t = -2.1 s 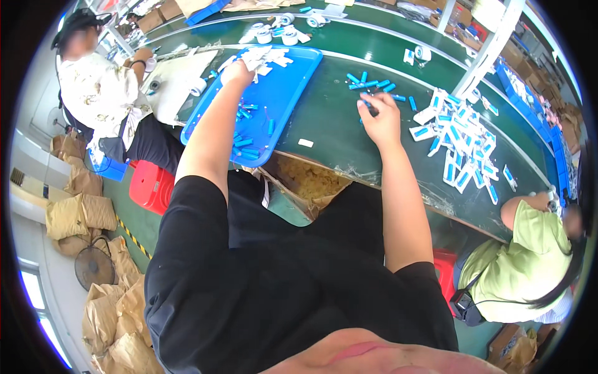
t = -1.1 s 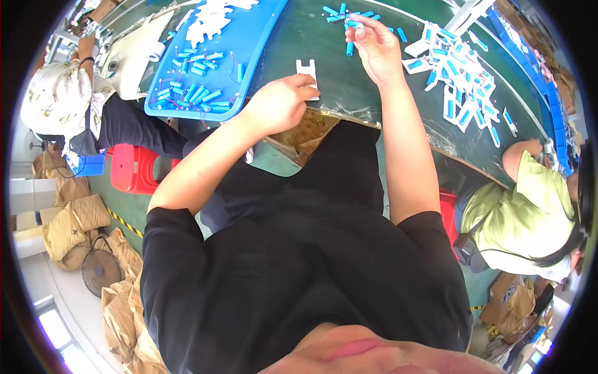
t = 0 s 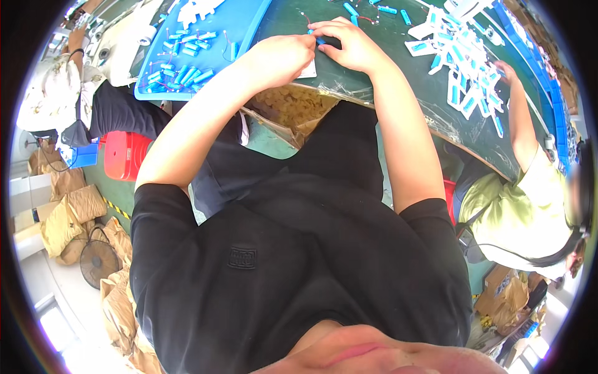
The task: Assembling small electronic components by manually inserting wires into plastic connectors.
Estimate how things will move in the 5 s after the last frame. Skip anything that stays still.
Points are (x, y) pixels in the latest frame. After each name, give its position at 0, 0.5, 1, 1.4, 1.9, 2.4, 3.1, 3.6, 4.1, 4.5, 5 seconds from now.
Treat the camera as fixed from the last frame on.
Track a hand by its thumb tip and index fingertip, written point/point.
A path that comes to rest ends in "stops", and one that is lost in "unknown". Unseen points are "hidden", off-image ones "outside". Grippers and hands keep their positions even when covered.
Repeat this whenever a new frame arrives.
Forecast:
blue battery with wires: (319, 40) (322, 40) (330, 42) (313, 41) (307, 54) hidden hidden hidden hidden hidden hidden
white notched plastic holder: (308, 68) (308, 68) (308, 68) (308, 68) (292, 52) hidden hidden hidden hidden hidden hidden
blue battery with wires: hidden hidden hidden hidden (355, 24) (355, 24) (355, 24) (355, 24) (355, 24) (352, 18) (355, 9)
left hand: (298, 63)/(298, 60) (300, 62)/(304, 56) (286, 57)/(289, 53) (295, 114)/(294, 107) (295, 115)/(295, 112) (289, 118)/(289, 118) (288, 118)/(286, 119) (297, 132)/(303, 129) (273, 4)/outside (216, 13)/(208, 5) (194, 21)/(195, 11)
right hand: (321, 47)/(312, 33) (321, 48)/(313, 32) (332, 50)/(319, 34) (321, 52)/(311, 39) (314, 71)/(305, 54) (386, 12)/(386, 6) (406, 11)/(405, 6) (393, 5)/(398, 3) (483, 21)/(496, 25) (346, 25)/(347, 15) (354, 16)/(354, 14)

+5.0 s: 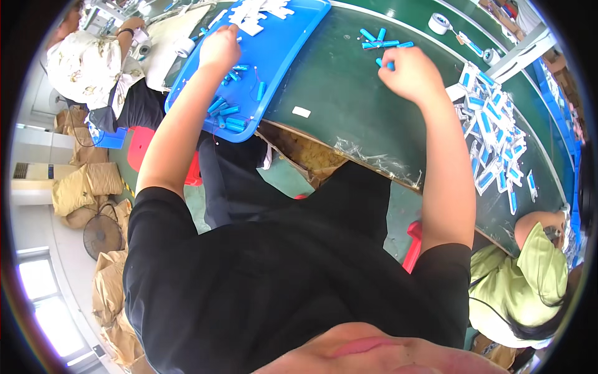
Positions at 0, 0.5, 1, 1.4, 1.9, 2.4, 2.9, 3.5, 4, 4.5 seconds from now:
blue battery with wires: (389, 65) (384, 54) (363, 65) (377, 66) (347, 75) (345, 72) (349, 77) (353, 82) (353, 78) (331, 118)
white notched plastic holder: hidden (261, 30) (343, 117) (337, 120) stops
yellow adhesive backing strip: hidden hidden hidden hidden hidden hidden hidden hidden (319, 86) (319, 158)
left hand: (232, 44)/(234, 34) (254, 41)/(260, 30) (319, 129)/(332, 113) (326, 120)/(348, 114) (332, 122)/(333, 120) (334, 118)/(333, 115) (333, 119)/(333, 117) (337, 108)/(338, 98) (313, 87)/(312, 84) (307, 159)/(305, 158)
right hand: (387, 71)/(388, 67) (389, 46)/(381, 38) (364, 61)/(363, 54) (377, 64)/(378, 57) (360, 76)/(360, 62) (350, 76)/(353, 70) (356, 66)/(351, 61) (363, 80)/(356, 73) (360, 86)/(359, 75) (343, 122)/(333, 111)

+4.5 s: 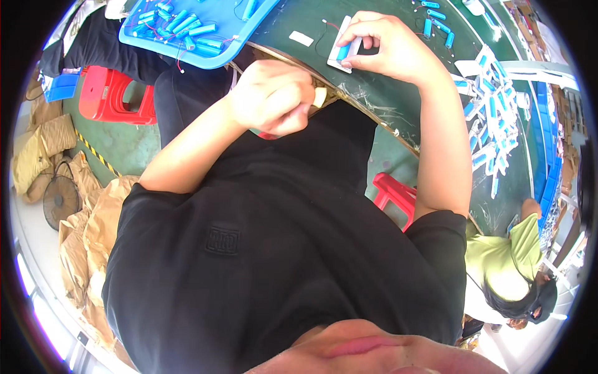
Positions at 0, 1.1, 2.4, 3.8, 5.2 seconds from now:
blue battery with wires: (344, 51) hidden (363, 15) (368, 16) hidden
white notched plastic holder: hidden hidden hidden outside (370, 57)
left hand: (302, 95)/(303, 95) (288, 92)/(292, 89) unknown
right hand: (351, 60)/(341, 44) (392, 1)/outside (357, 23)/(362, 13) (368, 23)/(372, 11) (391, 13)/(396, 4)

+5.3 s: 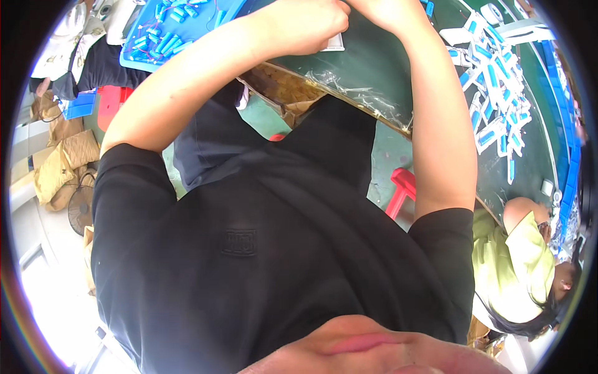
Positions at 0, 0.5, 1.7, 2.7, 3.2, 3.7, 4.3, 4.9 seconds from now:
white notched plastic holder: (335, 41) (335, 41) (322, 25) hidden hidden hidden hidden hidden
blue battery with wires: (403, 1) (403, 1) (403, 1) (403, 1) (396, 4) outside outside (361, 8)
white notched plastic holder: hidden hidden hidden hidden outside outside (313, 44) (323, 48)
left hand: (322, 35)/(322, 33) (321, 35)/(317, 30) (280, 113)/(276, 111) (314, 137)/(320, 136) outside outside (316, 46)/(318, 37) (320, 50)/(321, 44)
right hand: outside outside (343, 40)/(328, 27) (518, 58)/(533, 77) (404, 17)/(398, 3) outside outside outside

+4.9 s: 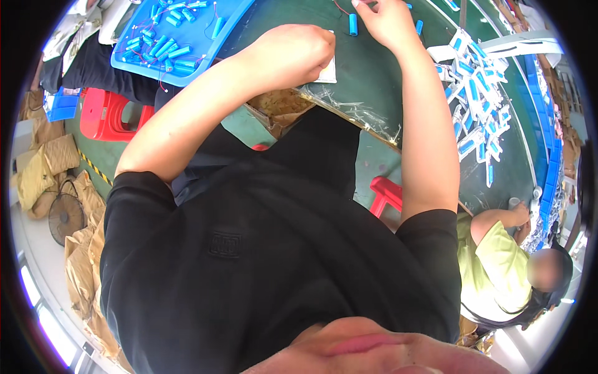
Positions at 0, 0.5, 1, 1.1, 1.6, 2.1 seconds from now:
blue battery with wires: (353, 24) (353, 23) (324, 21) (320, 27) (319, 37) hidden
white notched plastic holder: (327, 65) (311, 31) (311, 31) (311, 31) (307, 27) hidden
left hand: (313, 64)/(315, 59) (315, 30)/(315, 24) (280, 117)/(282, 116) (280, 122)/(278, 121) (275, 104)/(274, 98) (265, 128)/(272, 132)
right hand: (356, 4)/(358, 4) (352, 36)/(348, 19) (327, 34)/(327, 18) (325, 39)/(321, 23) (320, 55)/(310, 31) (476, 65)/(488, 69)

